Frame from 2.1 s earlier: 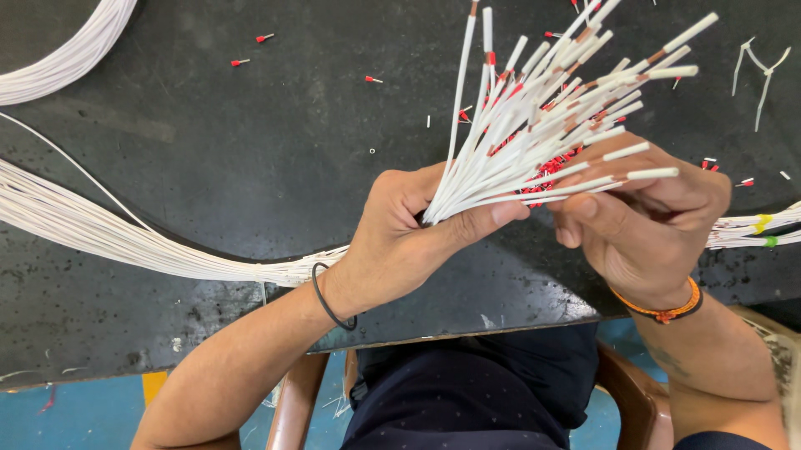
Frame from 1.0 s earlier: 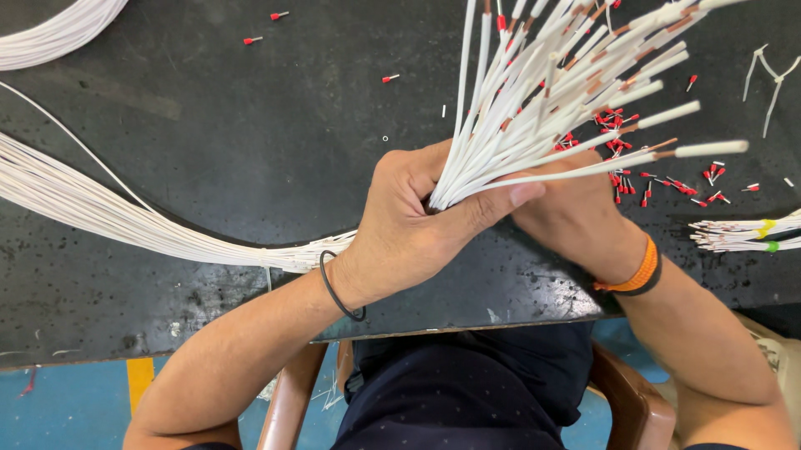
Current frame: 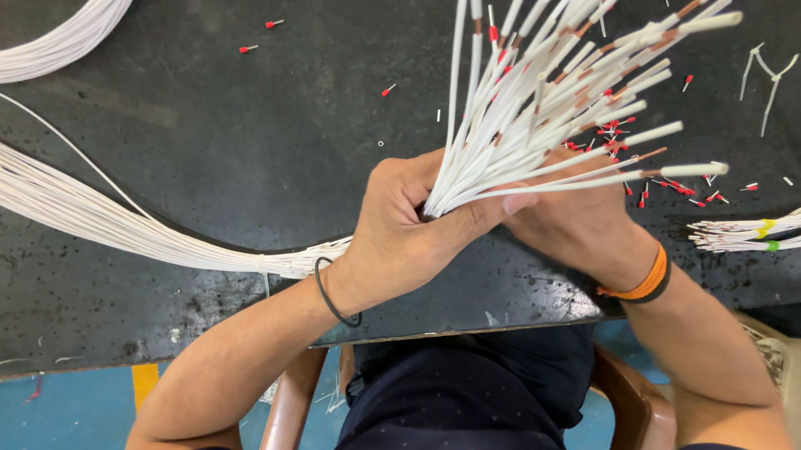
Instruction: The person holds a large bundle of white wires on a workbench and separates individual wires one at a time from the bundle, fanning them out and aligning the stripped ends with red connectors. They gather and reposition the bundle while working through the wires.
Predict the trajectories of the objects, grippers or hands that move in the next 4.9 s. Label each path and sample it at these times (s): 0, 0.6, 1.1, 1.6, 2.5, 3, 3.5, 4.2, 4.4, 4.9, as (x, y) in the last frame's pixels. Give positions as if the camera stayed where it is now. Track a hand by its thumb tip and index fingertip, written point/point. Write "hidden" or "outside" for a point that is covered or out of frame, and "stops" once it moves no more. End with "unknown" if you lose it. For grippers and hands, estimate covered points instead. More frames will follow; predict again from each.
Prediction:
large bundle of white wires: (462, 179) (454, 188) (456, 201) (458, 208) (458, 205) (459, 205) (457, 200) (460, 196) (463, 196) (465, 189)
red ferrule connector: hidden (658, 115) (669, 153) (653, 167) (673, 206) (678, 205) (658, 205) (632, 205) (633, 198) (638, 181)
left hand: (511, 201)/(520, 186) (495, 214)/(508, 193) (495, 232)/(511, 207) (500, 241)/(509, 220) (500, 237)/(510, 216) (499, 237)/(510, 217) (496, 231)/(508, 205) (503, 223)/(519, 197) (504, 219)/(519, 200) (514, 213)/(522, 202)
right hand: (497, 189)/(489, 162) (679, 142)/(673, 118) (700, 149)/(666, 164) (698, 144)/(661, 146) (722, 187)/(669, 200) (728, 187)/(675, 203) (714, 219)/(680, 207) (640, 195)/(646, 190) (634, 191)/(650, 189) (603, 212)/(616, 197)

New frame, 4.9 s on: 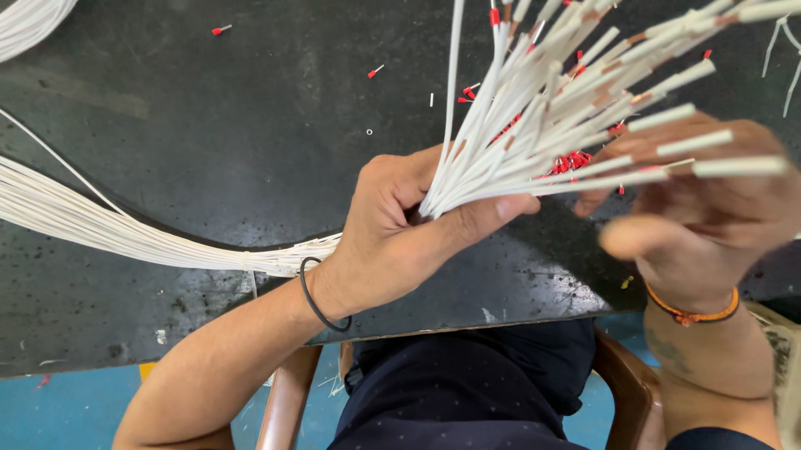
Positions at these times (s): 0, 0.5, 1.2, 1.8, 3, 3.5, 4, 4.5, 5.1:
large bundle of white wires: (458, 183) (462, 175) (489, 213) (479, 194) (442, 127) (458, 148) (451, 163) (454, 184) (454, 199)
red ferrule connector: (649, 170) (655, 150) (773, 174) hidden hidden hidden hidden hidden hidden
red ferrule connector: hidden hidden hidden hidden hidden hidden hidden (682, 113) (683, 145)
left hand: (511, 209)/(520, 196) (510, 206)/(526, 182) (531, 251)/(546, 212) (534, 225)/(546, 187) (510, 144)/(515, 111) (518, 165)/(523, 121) (515, 179)/(521, 132) (511, 208)/(520, 172) (504, 223)/(508, 179)
right hand: (609, 205)/(624, 188) (585, 185)/(596, 165) (597, 216)/(654, 160) (666, 182)/(663, 158) (496, 258)/(491, 240) (488, 165)/(485, 138) (502, 179)/(502, 151) (722, 105)/(709, 106) (710, 137)/(679, 159)

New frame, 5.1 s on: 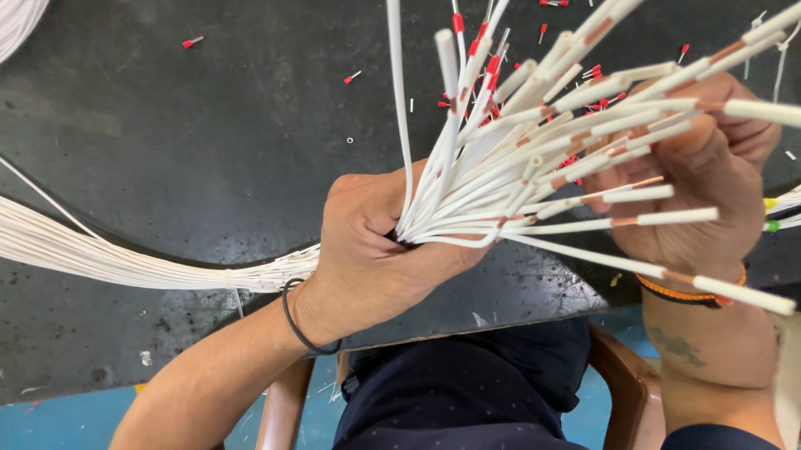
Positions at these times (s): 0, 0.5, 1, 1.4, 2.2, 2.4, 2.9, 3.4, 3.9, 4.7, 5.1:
large bundle of white wires: (437, 207) (436, 206) (435, 205) (433, 201) (451, 204) (444, 198) (445, 197) (482, 249) (471, 215) (411, 168) (425, 177)
red ferrule connector: (664, 143) (665, 171) (665, 183) (634, 193) (638, 207) (640, 197) hidden hidden hidden hidden hidden
left hand: (488, 230)/(490, 186) (488, 227)/(495, 184) (490, 230)/(491, 187) (490, 230)/(495, 186) (506, 232)/(513, 190) (499, 224)/(508, 193) (500, 236)/(524, 192) (525, 288)/(545, 246) (528, 245)/(533, 198) (478, 183)/(483, 156) (484, 190)/(493, 164)
right hand: (690, 135)/(661, 157) (723, 162)/(665, 172) (734, 171)/(679, 168) (662, 194)/(661, 187) (643, 228)/(651, 164) (553, 228)/(601, 153) (580, 206)/(578, 175) (604, 200)/(648, 155) (646, 193)/(658, 159) (507, 234)/(511, 175) (535, 162)/(555, 108)

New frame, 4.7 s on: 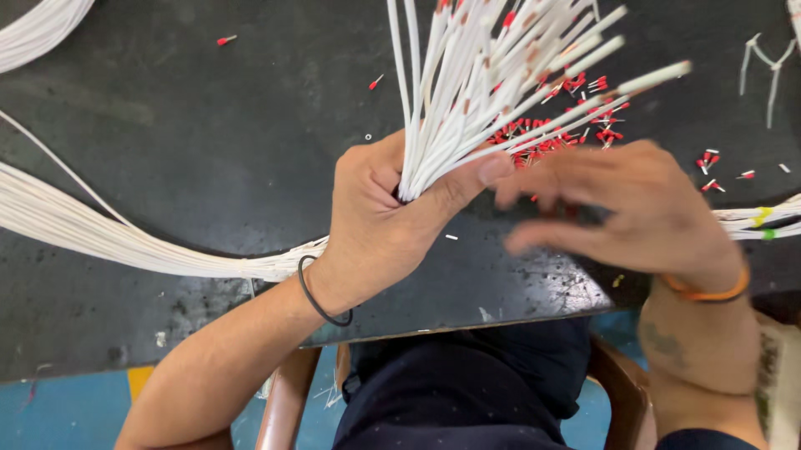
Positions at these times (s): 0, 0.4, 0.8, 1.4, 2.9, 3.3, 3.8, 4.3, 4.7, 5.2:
large bundle of white wires: (429, 159) (442, 166) (445, 168) (447, 174) (455, 206) (455, 204) (456, 203) (441, 195) (296, 194) (284, 199)
red ferrule connector: hidden hidden hidden hidden (682, 150) (693, 177) (699, 198) (635, 196) (558, 194) (556, 199)
left hand: (492, 173)/(496, 150) (498, 179)/(506, 157) (505, 184)/(515, 151) (509, 190)/(517, 156) (500, 227)/(506, 197) (498, 224)/(507, 193) (495, 223)/(508, 189) (487, 220)/(496, 194) (373, 220)/(368, 228) (352, 224)/(353, 227)
right hand: (516, 227)/(521, 171) (541, 165)/(561, 113) (547, 150)/(570, 129) (610, 110)/(609, 100) (735, 147)/(682, 164) (745, 152)/(688, 166) (759, 170)/(699, 186) (626, 188)/(619, 157) (586, 214)/(602, 188) (557, 222)/(588, 187)

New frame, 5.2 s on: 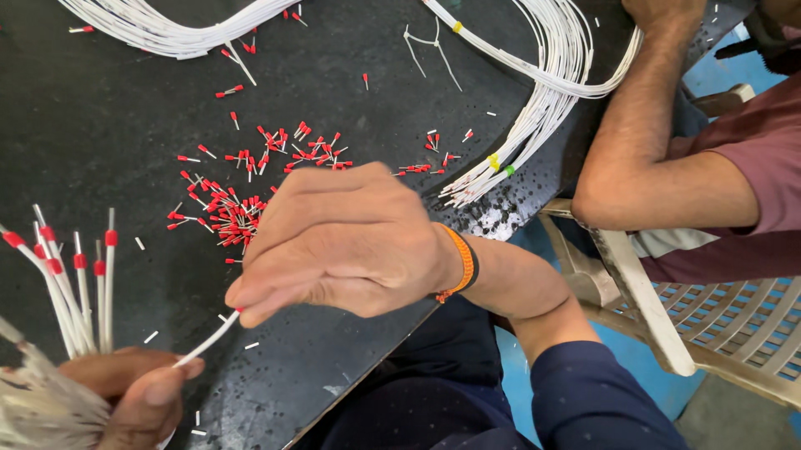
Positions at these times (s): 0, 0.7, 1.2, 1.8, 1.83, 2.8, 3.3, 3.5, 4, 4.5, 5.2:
large bundle of white wires: (56, 410) (179, 320) (169, 308) (228, 326) (226, 327) (208, 317) (218, 316) (236, 320) (206, 314) (235, 323) (171, 288)
red ferrule connector: (239, 310) (316, 237) (336, 191) hidden hidden hidden hidden hidden hidden hidden hidden
left hand: (168, 374)/(182, 369) (229, 316)/(234, 280) (220, 319)/(235, 275) (279, 347)/(282, 287) (278, 344)/(279, 285) (265, 327)/(268, 280) (272, 326)/(276, 277) (286, 331)/(283, 273) (256, 315)/(263, 271) (279, 323)/(262, 293) (219, 284)/(202, 239)
right hand: (268, 319)/(256, 285) (307, 261)/(312, 214) (315, 237)/(317, 229) (352, 234)/(345, 196) (349, 242)/(344, 199) (309, 256)/(322, 230) (336, 243)/(346, 205) (356, 243)/(354, 239) (315, 253)/(317, 223) (368, 217)/(363, 205) (328, 329)/(282, 270)

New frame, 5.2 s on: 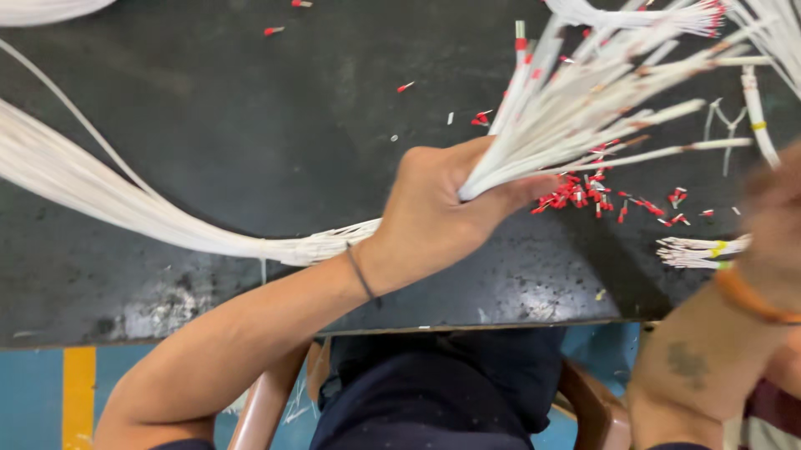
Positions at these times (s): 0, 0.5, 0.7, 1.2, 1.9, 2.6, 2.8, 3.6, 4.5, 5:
large bundle of white wires: (499, 164) (489, 162) (473, 147) (480, 163) (480, 184) (477, 187) (478, 187) (482, 199) (482, 199) (478, 192)
red ferrule connector: hidden hidden hidden hidden hidden hidden hidden hidden (631, 213) (613, 210)
left hand: (542, 183)/(553, 147) (538, 175)/(548, 151) (529, 161)/(538, 140) (524, 176)/(538, 145) (518, 203)/(530, 175) (513, 206)/(523, 184) (513, 208)/(525, 184) (522, 222)/(527, 202) (518, 220)/(529, 195) (517, 213)/(529, 189)
right hand: (674, 257)/(680, 198) (545, 181)/(557, 146) (540, 171)/(532, 147) (567, 155)/(580, 138) (654, 153)/(647, 142) (653, 173)/(661, 144) (658, 171)/(666, 152) (681, 183)/(642, 185) (671, 192)/(634, 191) (665, 199)/(636, 188)

